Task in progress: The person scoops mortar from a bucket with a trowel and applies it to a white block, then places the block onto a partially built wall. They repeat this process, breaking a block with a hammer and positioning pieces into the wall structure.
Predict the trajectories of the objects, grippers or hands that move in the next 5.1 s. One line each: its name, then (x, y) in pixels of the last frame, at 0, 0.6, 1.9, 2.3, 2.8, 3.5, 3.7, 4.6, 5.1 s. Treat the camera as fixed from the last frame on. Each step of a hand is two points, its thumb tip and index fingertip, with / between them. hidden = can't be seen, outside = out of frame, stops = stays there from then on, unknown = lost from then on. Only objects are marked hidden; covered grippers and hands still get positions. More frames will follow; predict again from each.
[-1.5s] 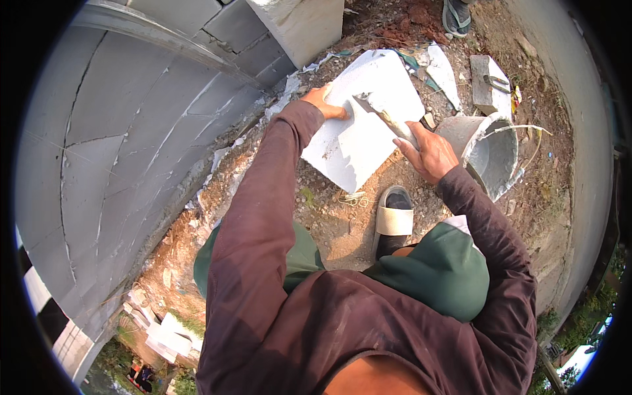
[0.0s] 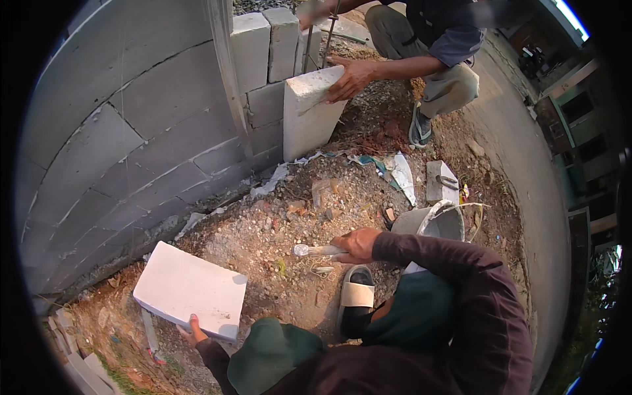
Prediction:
white concrete block: (192, 290) (222, 320) (216, 313) (217, 314) (215, 314) (216, 314) (215, 312) (215, 309) (211, 313)
wooden-handled hammer: (322, 251) (244, 272) (238, 306) (219, 311) (114, 291) (186, 322) (125, 283) (211, 302) (240, 308)
left hand: (197, 320)/(186, 309) (222, 367)/(224, 368) (231, 343)/(238, 346) (232, 341)/(238, 345) (231, 339)/(237, 342) (228, 337)/(234, 342) (229, 336)/(235, 338) (230, 336)/(240, 340) (225, 339)/(235, 342)
right hand: (338, 262)/(339, 249) (244, 291)/(252, 278) (257, 316)/(249, 301) (237, 319)/(235, 305) (168, 343)/(162, 331) (202, 327)/(198, 312) (180, 342)/(176, 329) (239, 321)/(237, 310) (256, 315)/(254, 302)

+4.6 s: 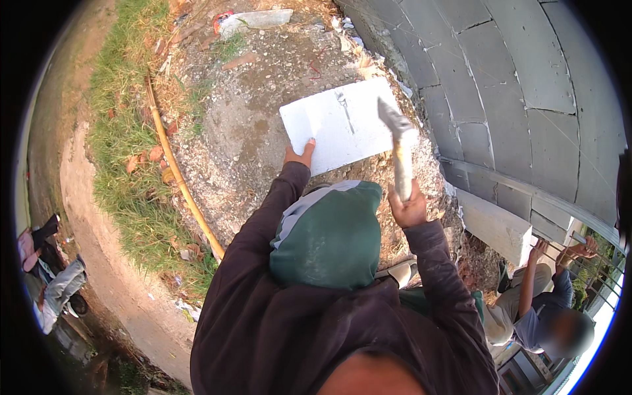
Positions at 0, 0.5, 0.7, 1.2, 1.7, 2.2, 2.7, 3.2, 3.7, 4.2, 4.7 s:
wooden-handled hammer: (401, 153) (378, 176) (430, 56) (494, 36) (476, 146) (374, 174) (376, 175) (365, 123) (371, 64) (412, 56) (423, 108)
right hand: (393, 192)/(401, 188) (386, 202)/(396, 199) (412, 118)/(419, 116) (402, 96)/(408, 95) (395, 157)/(404, 152) (383, 204)/(394, 197) (382, 210)/(393, 207) (373, 159)/(387, 157) (374, 111)/(386, 109) (395, 126)/(403, 125) (403, 146)/(410, 141)

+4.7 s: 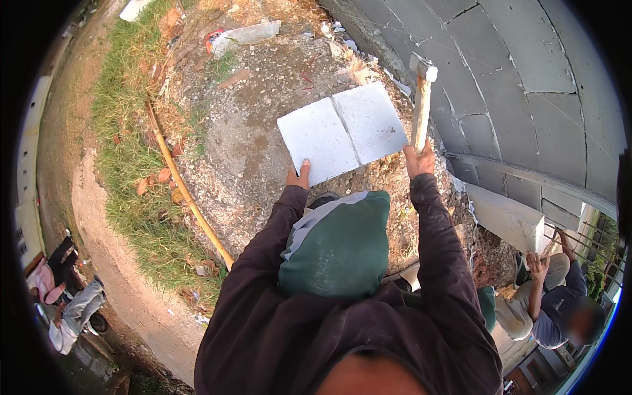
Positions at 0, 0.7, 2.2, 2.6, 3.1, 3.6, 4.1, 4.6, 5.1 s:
white concrete block: (343, 133) (336, 118) (349, 111) (347, 110) (342, 113) (340, 124) (335, 129) (311, 137) (293, 146)
wooden-handled hammer: (422, 107) (389, 76) (389, 108) (387, 132) (421, 137) (439, 81) (359, 143) (355, 137) (363, 139)
left hand: (307, 158)/(298, 160) (272, 108)/(274, 112) (307, 139)/(297, 89) (309, 141)/(297, 91) (294, 156)/(270, 97) (301, 144)/(288, 123) (291, 138)/(297, 140) (299, 138)/(296, 142) (271, 149)/(278, 148)
right hand: (404, 148)/(412, 142) (399, 122)/(412, 105) (389, 161)/(401, 154) (391, 180)/(402, 172) (398, 173)/(404, 170) (416, 89)/(417, 97) (363, 177)/(374, 167) (363, 175)/(376, 166) (367, 184)/(379, 175)

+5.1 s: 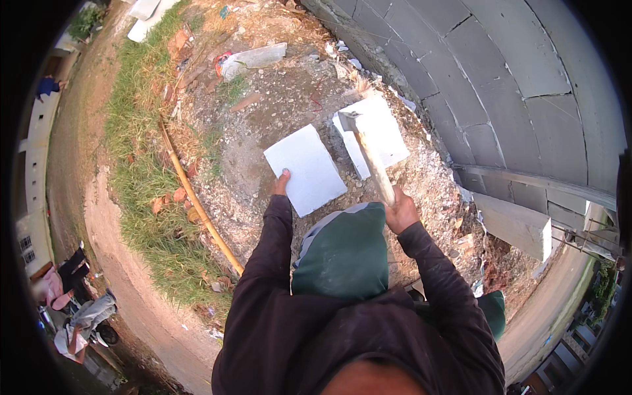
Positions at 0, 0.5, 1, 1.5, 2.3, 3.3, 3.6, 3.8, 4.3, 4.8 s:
white concrete block: (305, 169) (350, 142) (436, 195) (432, 195) (426, 195) (419, 199) (419, 200) (420, 203) (423, 202) (421, 194)
wooden-handled hammer: (370, 158) (415, 231) (398, 242) stops
metal mortar trowel: hidden hidden (450, 355) (412, 338) (426, 337) (563, 293) (599, 225) (589, 221) (574, 244) (434, 351)
left hand: (284, 173)/(290, 171) (350, 166)/(337, 103) (426, 208)/(460, 176) unknown
right hand: (377, 201)/(387, 193) (447, 262)/(456, 252) (479, 342)/(476, 342) (398, 346)/(398, 351) (413, 348)/(413, 348) (538, 323)/(532, 318) (580, 242)/(586, 240) (562, 244)/(574, 236) (541, 264)/(556, 259) (420, 368)/(417, 369)

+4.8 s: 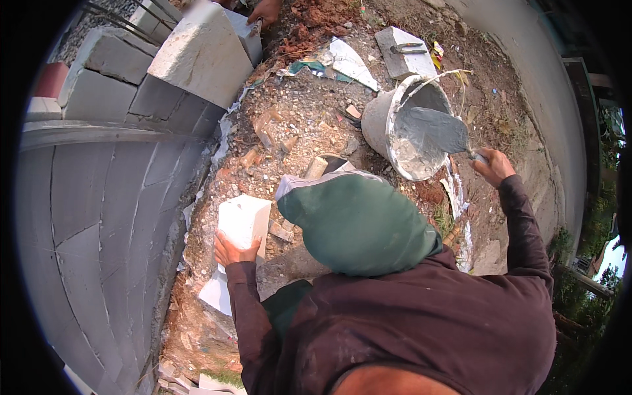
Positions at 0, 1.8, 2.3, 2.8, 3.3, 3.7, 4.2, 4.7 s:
white concrete block: (244, 224) (253, 210) (252, 213) (248, 227) (247, 228) (244, 225) (240, 181) (323, 138)
metal mortar trowel: (439, 132) (67, 61) (67, 68) (281, 61) (462, 84) (457, 117) (412, 153) (429, 146)
left hand: (258, 241)/(215, 230) (268, 230)/(226, 220) (268, 230)/(225, 220) (262, 268)/(216, 256) (252, 288)/(211, 273) (254, 259)/(217, 251) (243, 215)/(183, 194) (314, 169)/(258, 117)
right hand: (464, 159)/(469, 154) (161, 25)/(136, 12) (135, 49)/(127, 40) (328, 90)/(317, 60) (471, 133)/(474, 125) (467, 156)/(475, 150) (425, 163)/(429, 154) (460, 181)/(459, 178)

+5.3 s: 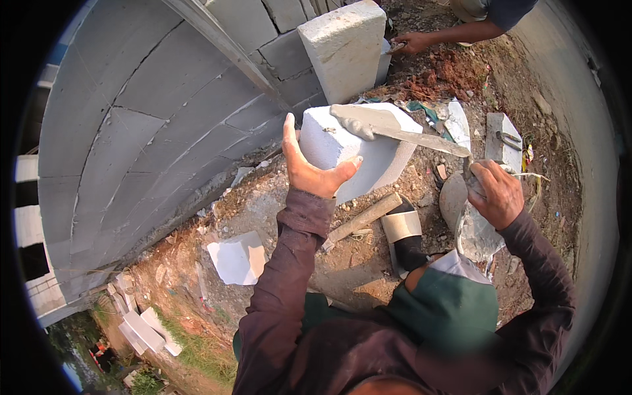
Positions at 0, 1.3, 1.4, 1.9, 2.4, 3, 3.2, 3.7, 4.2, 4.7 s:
white concrete block: (357, 150) (312, 153) (315, 151) (339, 170) (377, 176) (355, 157) (352, 155) (343, 154) (331, 151) (320, 149)
metal mortar trowel: (405, 136) (381, 142) (445, 153) (487, 219) (498, 229) (433, 156) (419, 115) (397, 113) (404, 105) (510, 232)
left hand: (355, 164)/(289, 116) (307, 172)/(241, 150) (307, 174)/(241, 150) (330, 187)/(271, 151) (377, 200)/(319, 146) (353, 183)/(279, 143) (343, 178)/(266, 142) (350, 192)/(268, 148) (330, 194)/(244, 153) (302, 178)/(229, 149)
right hand: (475, 191)/(475, 167) (436, 193)/(440, 171) (468, 213)/(479, 197) (492, 248)/(497, 243) (510, 272)/(506, 270) (474, 192)/(479, 172) (460, 166)/(465, 146) (451, 168)/(450, 141) (451, 153)/(452, 130) (508, 274)/(518, 262)

